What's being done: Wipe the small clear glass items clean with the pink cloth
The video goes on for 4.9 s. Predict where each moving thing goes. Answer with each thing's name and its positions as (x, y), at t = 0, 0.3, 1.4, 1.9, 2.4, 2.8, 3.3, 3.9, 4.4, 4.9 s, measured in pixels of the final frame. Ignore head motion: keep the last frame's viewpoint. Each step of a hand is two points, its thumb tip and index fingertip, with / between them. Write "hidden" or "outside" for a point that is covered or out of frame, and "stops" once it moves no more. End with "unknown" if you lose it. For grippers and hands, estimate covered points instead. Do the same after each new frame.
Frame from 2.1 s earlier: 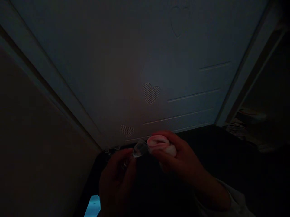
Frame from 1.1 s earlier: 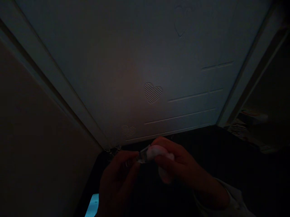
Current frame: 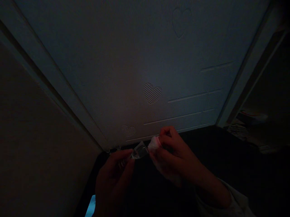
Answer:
small clear stemmed glass: (137, 153) (137, 153) (137, 153) (140, 154) (143, 153) (146, 157) (146, 157) (145, 156) (143, 165) (144, 160)
pink and white cloth: (158, 153) (159, 172) (149, 155) (151, 152) (155, 152) (155, 150) (155, 147) (156, 146) (154, 157) (156, 162)
left hand: (133, 157)/(133, 154) (133, 159)/(134, 154) (137, 157)/(137, 154) (144, 160)/(138, 151) (145, 164)/(144, 153) (145, 167)/(149, 156) (146, 166)/(148, 155) (147, 164)/(147, 153) (150, 170)/(150, 157) (152, 174)/(155, 163)
right hand: (156, 149)/(157, 156) (156, 149)/(157, 155) (146, 161)/(144, 148) (149, 152)/(150, 154) (151, 151)/(153, 146) (152, 147)/(155, 149) (150, 153)/(155, 147) (155, 148)/(155, 148) (151, 154)/(159, 152) (156, 144)/(166, 151)

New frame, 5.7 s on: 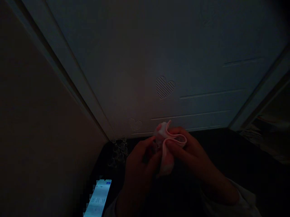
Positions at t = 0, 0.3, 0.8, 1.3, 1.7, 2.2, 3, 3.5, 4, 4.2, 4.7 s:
small clear stemmed glass: (157, 145) (157, 148) (157, 144) (157, 152) (156, 151) (156, 152) (149, 154) (152, 161) (152, 160) (153, 160) (153, 157)
pink and white cloth: (167, 146) (166, 154) (167, 143) (169, 166) (171, 163) (170, 163) (170, 166) (171, 168) (171, 169) (171, 170) (169, 165)
left hand: (157, 151)/(157, 140) (157, 154)/(159, 142) (152, 151)/(149, 141) (148, 147)/(149, 155) (152, 155)/(151, 144) (153, 157)/(153, 142) (149, 157)/(149, 146) (149, 165)/(151, 150) (153, 167)/(153, 150) (154, 165)/(155, 150) (147, 158)/(148, 149)
right hand: (164, 142)/(164, 140) (169, 133)/(164, 137) (163, 151)/(162, 134) (157, 162)/(158, 147) (160, 157)/(158, 146) (159, 160)/(157, 150) (175, 161)/(155, 150) (167, 173)/(157, 162) (170, 175)/(160, 166) (169, 175)/(164, 167) (163, 158)/(170, 165)

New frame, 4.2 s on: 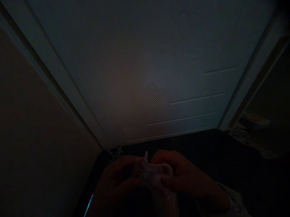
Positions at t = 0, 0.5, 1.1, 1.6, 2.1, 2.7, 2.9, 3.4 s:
small clear stemmed glass: (142, 172) (143, 169) (143, 168) (141, 169) (139, 172) (137, 175) (137, 173) (136, 170)
pink and white cloth: (158, 180) (157, 175) (155, 167) (153, 168) (150, 172) (149, 172) (149, 172) (143, 172)
left hand: (143, 177)/(143, 162) (138, 169)/(138, 160) (135, 158)/(134, 170) (135, 156)/(136, 171) (133, 157)/(132, 176) (132, 164)/(131, 179) (130, 161)/(133, 175) (131, 148)/(130, 170)
right hand: (156, 185)/(152, 177) (152, 169)/(158, 175) (153, 165)/(155, 168) (150, 167)/(151, 169) (147, 168)/(148, 180) (146, 168)/(153, 166) (146, 166)/(152, 173) (144, 167)/(145, 175)

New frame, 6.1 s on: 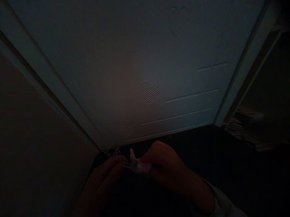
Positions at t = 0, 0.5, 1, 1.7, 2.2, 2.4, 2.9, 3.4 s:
small clear stemmed glass: (131, 166) (131, 167) (130, 166) (131, 162) (131, 170) (131, 170) (131, 161) (129, 160)
pink and white cloth: (140, 165) (143, 163) (144, 167) (142, 162) (148, 175) (147, 175) (144, 164) (144, 165)
left hand: (119, 163)/(123, 160) (125, 170)/(128, 159) (126, 169)/(128, 154) (125, 159)/(131, 158) (126, 172)/(129, 162) (126, 174)/(129, 161) (127, 157)/(131, 159) (126, 161)/(130, 154)

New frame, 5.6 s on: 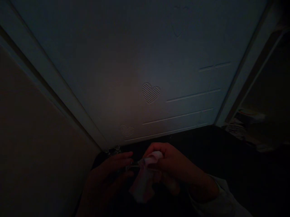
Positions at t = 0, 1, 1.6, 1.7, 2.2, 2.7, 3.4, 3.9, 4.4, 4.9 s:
small clear stemmed glass: (134, 166) (134, 155) (142, 148) (147, 148) (151, 143) (140, 152) stops
pink and white cloth: (147, 175) (154, 166) (153, 158) (153, 156) (149, 156) (146, 165) (147, 167) (147, 162) (147, 163) (148, 160)
left hand: (130, 169)/(132, 165) (131, 166)/(130, 163) (138, 162)/(139, 156) (142, 164)/(143, 157) (133, 161)/(138, 157) (133, 161)/(140, 154) (134, 161)/(140, 160) (134, 161)/(141, 162) (133, 161)/(139, 161) (133, 159)/(139, 160)
right hand: (141, 169)/(146, 161) (154, 144)/(148, 145) (150, 143)/(143, 137) (147, 148)/(143, 136) (144, 155)/(142, 138) (139, 164)/(133, 159) (139, 170)/(140, 166) (141, 164)/(138, 166) (141, 165)/(140, 169) (141, 161)/(141, 162)

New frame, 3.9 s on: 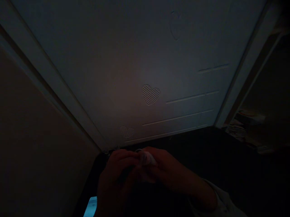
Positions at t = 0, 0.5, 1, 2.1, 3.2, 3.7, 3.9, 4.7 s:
small clear stemmed glass: (140, 154) (139, 156) (139, 155) (137, 155) (140, 153) (140, 158) (139, 155) (127, 161)
pink and white cloth: (147, 164) (147, 165) (148, 163) (148, 167) (148, 151) (148, 158) (148, 161) (149, 173)
left hand: (135, 163)/(141, 164) (133, 163)/(139, 163) (134, 162)/(139, 162) (133, 163)/(138, 164) (132, 163)/(138, 163) (135, 162)/(141, 163) (134, 162)/(139, 162) (134, 159)/(129, 148)
right hand: (141, 166)/(139, 168) (141, 167)/(140, 171) (141, 163)/(141, 164) (143, 162)/(142, 165) (142, 158)/(138, 140) (139, 157)/(136, 162) (139, 161)/(136, 166) (138, 166)/(134, 159)

